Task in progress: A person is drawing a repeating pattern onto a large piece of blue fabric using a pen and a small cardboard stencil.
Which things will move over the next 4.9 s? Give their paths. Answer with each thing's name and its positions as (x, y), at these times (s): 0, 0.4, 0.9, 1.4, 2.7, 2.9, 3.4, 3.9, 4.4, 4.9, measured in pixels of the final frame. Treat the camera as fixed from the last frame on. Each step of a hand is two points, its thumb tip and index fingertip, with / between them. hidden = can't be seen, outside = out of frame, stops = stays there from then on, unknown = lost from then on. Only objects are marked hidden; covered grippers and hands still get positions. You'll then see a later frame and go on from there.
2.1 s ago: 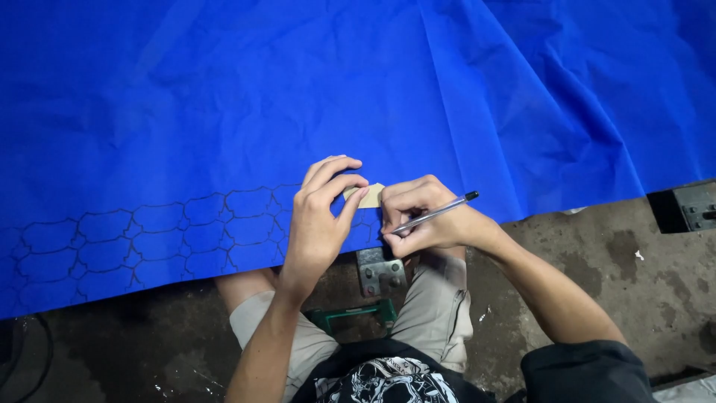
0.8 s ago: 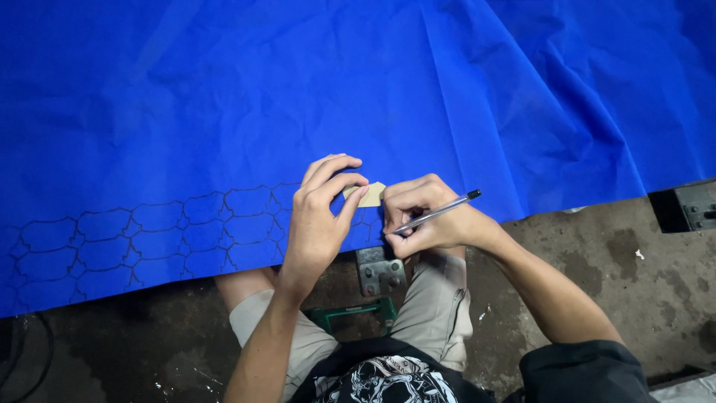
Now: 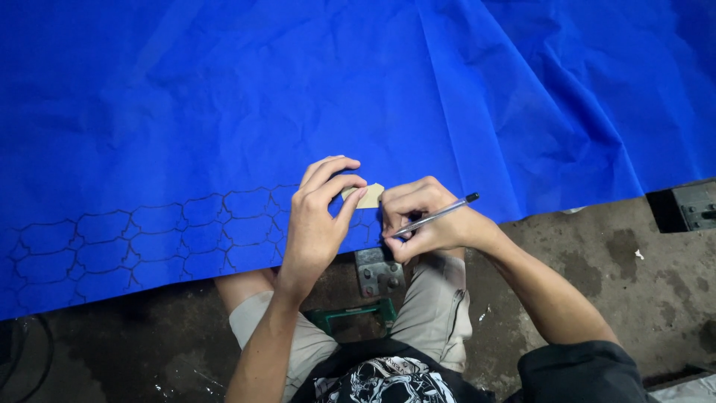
clear ballpoint pen with black ends: (432, 216) (431, 217) (439, 200) (427, 210) stops
right hand: (376, 244)/(404, 240) (377, 247)/(403, 241) (381, 229)/(398, 224) (373, 237)/(394, 232) (372, 231)/(392, 231) (374, 229)/(394, 229) (374, 230)/(395, 230) (372, 231)/(394, 231) (372, 239)/(392, 235) (373, 242)/(396, 239)

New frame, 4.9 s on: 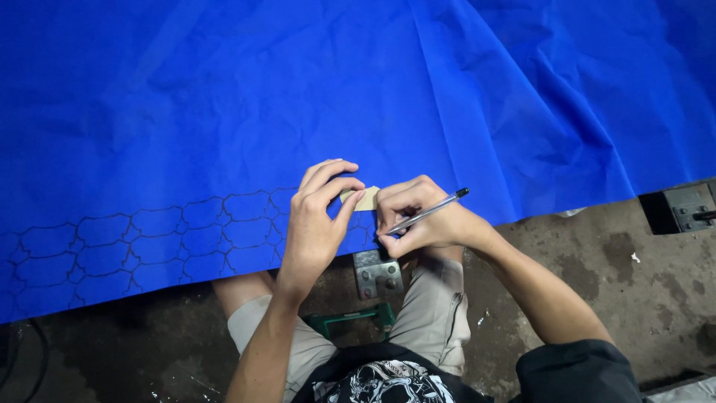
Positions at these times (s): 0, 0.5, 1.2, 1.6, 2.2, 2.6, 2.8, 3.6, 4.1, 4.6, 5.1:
clear ballpoint pen with black ends: (424, 213) (425, 214) (424, 213) (424, 213) (424, 215) (435, 198) (444, 180) (436, 208) (451, 202) stops
small tan cardboard stencil: (362, 198) (362, 199) (361, 199) (362, 199) (362, 200) (362, 200) (364, 199) (376, 207) (388, 206) stops
left hand: (361, 189)/(362, 191) (361, 189)/(362, 191) (360, 187)/(360, 191) (361, 189)/(361, 191) (361, 189)/(362, 191) (361, 189)/(362, 191) (362, 189)/(361, 191) (377, 200)/(372, 199) (371, 197)/(369, 196) stops
right hand: (370, 242)/(393, 239) (370, 244)/(391, 241) (368, 244)/(393, 239) (367, 233)/(392, 233) (368, 233)/(391, 234) (375, 228)/(388, 223) (390, 187)/(400, 186) (392, 210)/(388, 193) (402, 210)/(398, 198) stops

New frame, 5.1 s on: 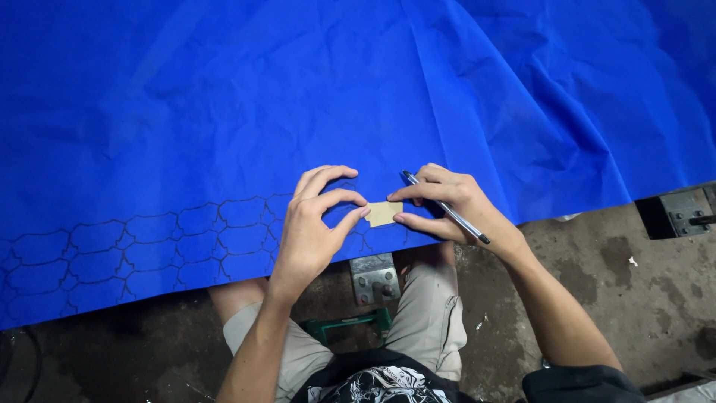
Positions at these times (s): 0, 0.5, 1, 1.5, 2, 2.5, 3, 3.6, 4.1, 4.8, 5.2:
clear ballpoint pen with black ends: (445, 207) (445, 208) (445, 209) (457, 198) (445, 207) (446, 209) (444, 208) (444, 208) stops
left hand: (367, 208)/(365, 206) (346, 187)/(357, 190) (374, 219)/(375, 204) (375, 221)/(375, 205) (374, 221)/(375, 204) (374, 220)/(374, 203) (331, 186)/(351, 182) (367, 208)/(375, 209) (373, 208)/(375, 209) stops
right hand: (396, 217)/(393, 202) (396, 219)/(394, 205) (397, 219)/(394, 204) (406, 194)/(397, 191) (396, 216)/(394, 202) (393, 218)/(393, 204) stops

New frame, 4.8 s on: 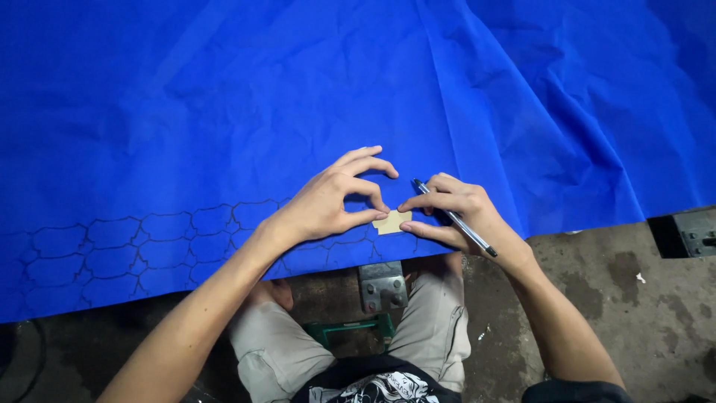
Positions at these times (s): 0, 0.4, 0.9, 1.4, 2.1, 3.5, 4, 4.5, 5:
clear ballpoint pen with black ends: (454, 217) (452, 214) (462, 202) (441, 206) (432, 215) (424, 218) (425, 218) (427, 220) (432, 198)
small tan cardboard stencil: (392, 222) (391, 219) (392, 220) (383, 227) (379, 230) (376, 229) (376, 230) (376, 230) (385, 230)
right hand: (404, 227)/(404, 211) (403, 222)/(401, 205) (433, 187)/(414, 181) (387, 229)/(385, 223) (379, 229)/(383, 227) (377, 234)/(384, 233) (378, 234)/(386, 234) (378, 234)/(384, 233) (387, 220)/(384, 214)

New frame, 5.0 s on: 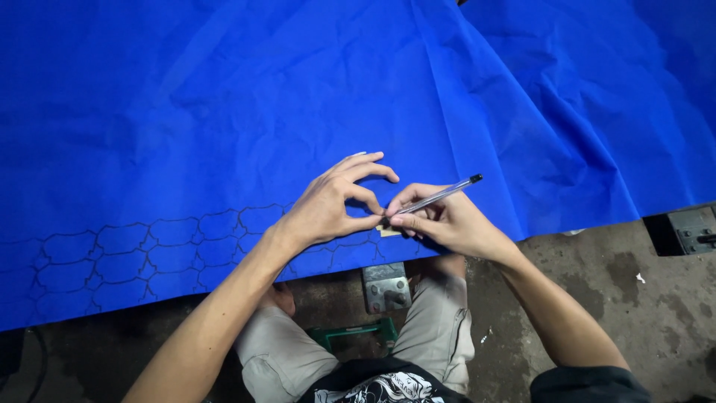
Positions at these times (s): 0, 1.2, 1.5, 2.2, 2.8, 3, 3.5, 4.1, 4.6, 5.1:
clear ballpoint pen with black ends: (434, 197) (405, 197) (403, 196) (402, 192) (404, 192) (402, 192) (403, 196) (404, 198) (406, 203) (462, 193)
right hand: (390, 219)/(387, 214) (378, 225)/(377, 223) (378, 226)/(377, 223) (378, 228)/(379, 224) (378, 226)/(379, 222) (379, 227)/(379, 223) (378, 226)/(379, 223) (377, 226)/(376, 225) (377, 227)/(376, 226) (412, 199)/(412, 204)

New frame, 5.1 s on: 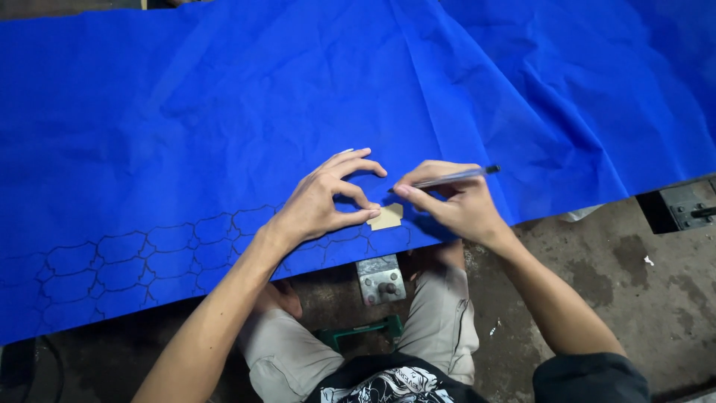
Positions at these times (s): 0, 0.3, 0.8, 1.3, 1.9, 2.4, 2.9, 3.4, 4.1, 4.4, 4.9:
clear ballpoint pen with black ends: (444, 180) (447, 199) (439, 214) (452, 199) (444, 179) (444, 185) (443, 185) (445, 187) (451, 176) (444, 185) (442, 190)
left hand: (378, 217)/(375, 213) (379, 215)/(377, 211) (381, 214)/(383, 212) (376, 216)/(389, 220) stops
right hand: (396, 190)/(396, 194) (408, 195)/(399, 194) (399, 212)/(397, 208) (411, 192)/(407, 183) (411, 203)/(408, 206) (410, 211)/(409, 213) (409, 209)/(408, 208) (409, 213)/(409, 213) (414, 204)/(412, 207) (408, 209)/(407, 210) (408, 209)/(404, 211)

